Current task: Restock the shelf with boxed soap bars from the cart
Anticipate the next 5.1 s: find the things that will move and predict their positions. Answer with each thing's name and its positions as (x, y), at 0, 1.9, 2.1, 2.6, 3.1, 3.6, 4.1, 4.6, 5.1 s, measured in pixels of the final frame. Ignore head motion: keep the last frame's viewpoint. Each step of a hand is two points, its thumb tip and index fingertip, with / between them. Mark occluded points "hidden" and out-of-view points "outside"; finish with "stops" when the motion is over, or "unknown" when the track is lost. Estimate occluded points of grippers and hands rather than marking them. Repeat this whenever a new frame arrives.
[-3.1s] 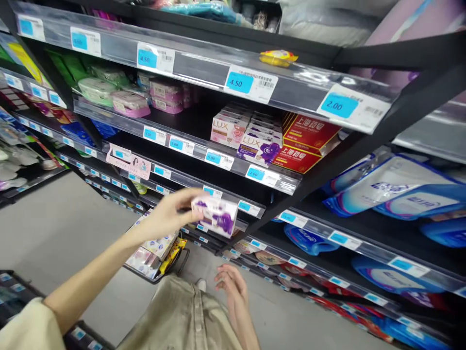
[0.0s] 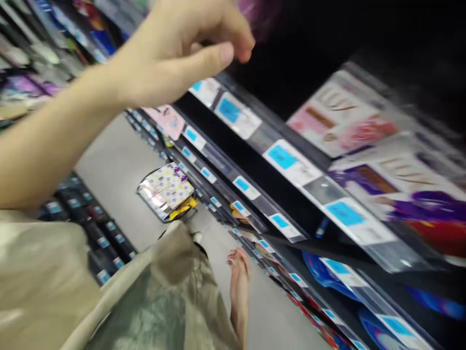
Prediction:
purple and white LUX soap box: hidden (164, 184) (167, 187) (178, 202) (201, 229) (213, 254) (215, 253) (214, 260) (206, 273)
left hand: (149, 53)/(185, 88) (178, 181)/(179, 185) (177, 194)/(176, 195) (168, 240)/(169, 229) (191, 237)/(192, 229) (209, 254)/(212, 247) (212, 260)/(207, 253) (211, 266)/(204, 261) (205, 261)/(205, 276)
right hand: (238, 256)/(235, 253) (192, 243)/(192, 245) (192, 242)/(193, 247) (193, 236)/(196, 238) (205, 244)/(208, 230) (220, 256)/(221, 246) (229, 267)/(227, 253) (230, 275)/(227, 261) (215, 286)/(221, 259)

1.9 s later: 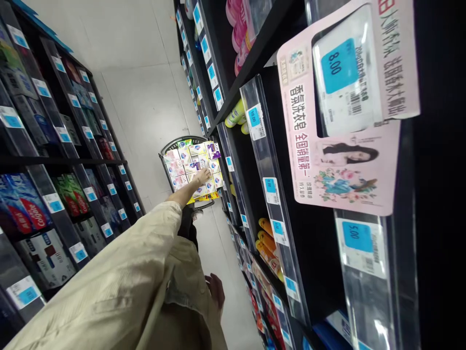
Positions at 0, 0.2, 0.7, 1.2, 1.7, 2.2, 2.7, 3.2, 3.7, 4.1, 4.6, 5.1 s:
purple and white LUX soap box: (197, 166) (200, 176) (214, 221) (244, 312) outside outside outside outside outside outside outside outside
left hand: (215, 172)/(214, 176) (208, 188)/(206, 188) (184, 248)/(188, 237) (233, 332)/(227, 293) outside/(241, 321) outside/(241, 348) outside outside outside outside outside outside/(235, 347)
right hand: (213, 282)/(209, 275) (214, 282)/(209, 274) (221, 288)/(219, 274) (244, 345)/(248, 306) outside/(261, 349) outside outside outside outside outside outside outside

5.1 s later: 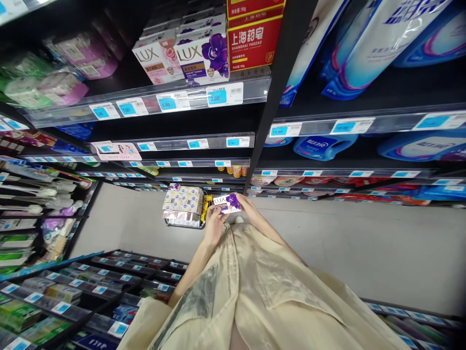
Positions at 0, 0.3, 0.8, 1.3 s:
purple and white LUX soap box: (227, 203) (230, 207) (190, 168) (108, 44)
left hand: (220, 208)/(216, 209) (223, 210)/(219, 201) (180, 175)/(172, 164) (87, 40)/(78, 34)
right hand: (235, 194)/(231, 200) (237, 194)/(233, 202) (237, 200)/(230, 201) (249, 204)/(243, 204)

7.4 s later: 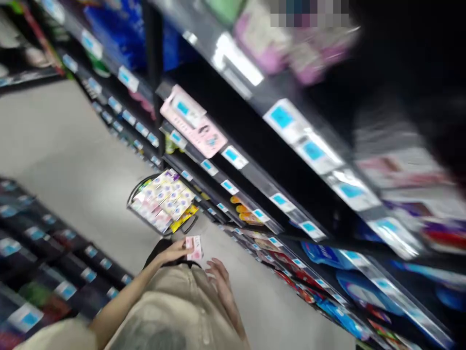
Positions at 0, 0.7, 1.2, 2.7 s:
pink and white LUX soap box: (194, 247) (195, 255) (196, 258) (185, 208)
left hand: (196, 252)/(196, 245) (192, 252)/(191, 242) (192, 247)/(192, 237) (186, 207)/(187, 195)

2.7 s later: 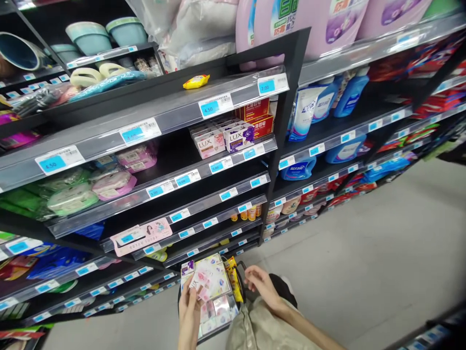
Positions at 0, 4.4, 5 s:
left hand: (193, 285)/(194, 274) (223, 332)/(218, 331) (229, 330)/(223, 329)
right hand: (245, 273)/(246, 275) (252, 285)/(256, 284) (272, 302)/(278, 300)

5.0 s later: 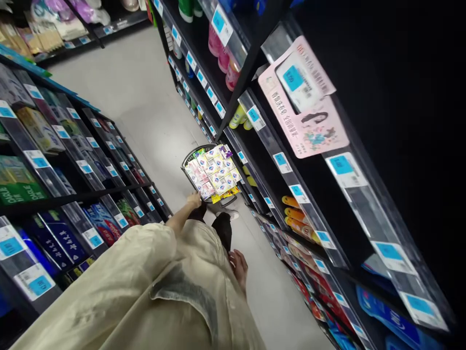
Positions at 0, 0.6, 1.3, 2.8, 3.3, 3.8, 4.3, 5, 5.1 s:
pink and white LUX soap box: hidden (196, 174) hidden (256, 231) (256, 226) (241, 215) stops
left hand: (202, 201)/(201, 194) (201, 181)/(199, 166) unknown
right hand: (235, 251)/(235, 251) (237, 268)/(237, 270) (242, 234)/(242, 233) (266, 240)/(262, 232) (270, 242)/(260, 233) (257, 236)/(249, 230) stops

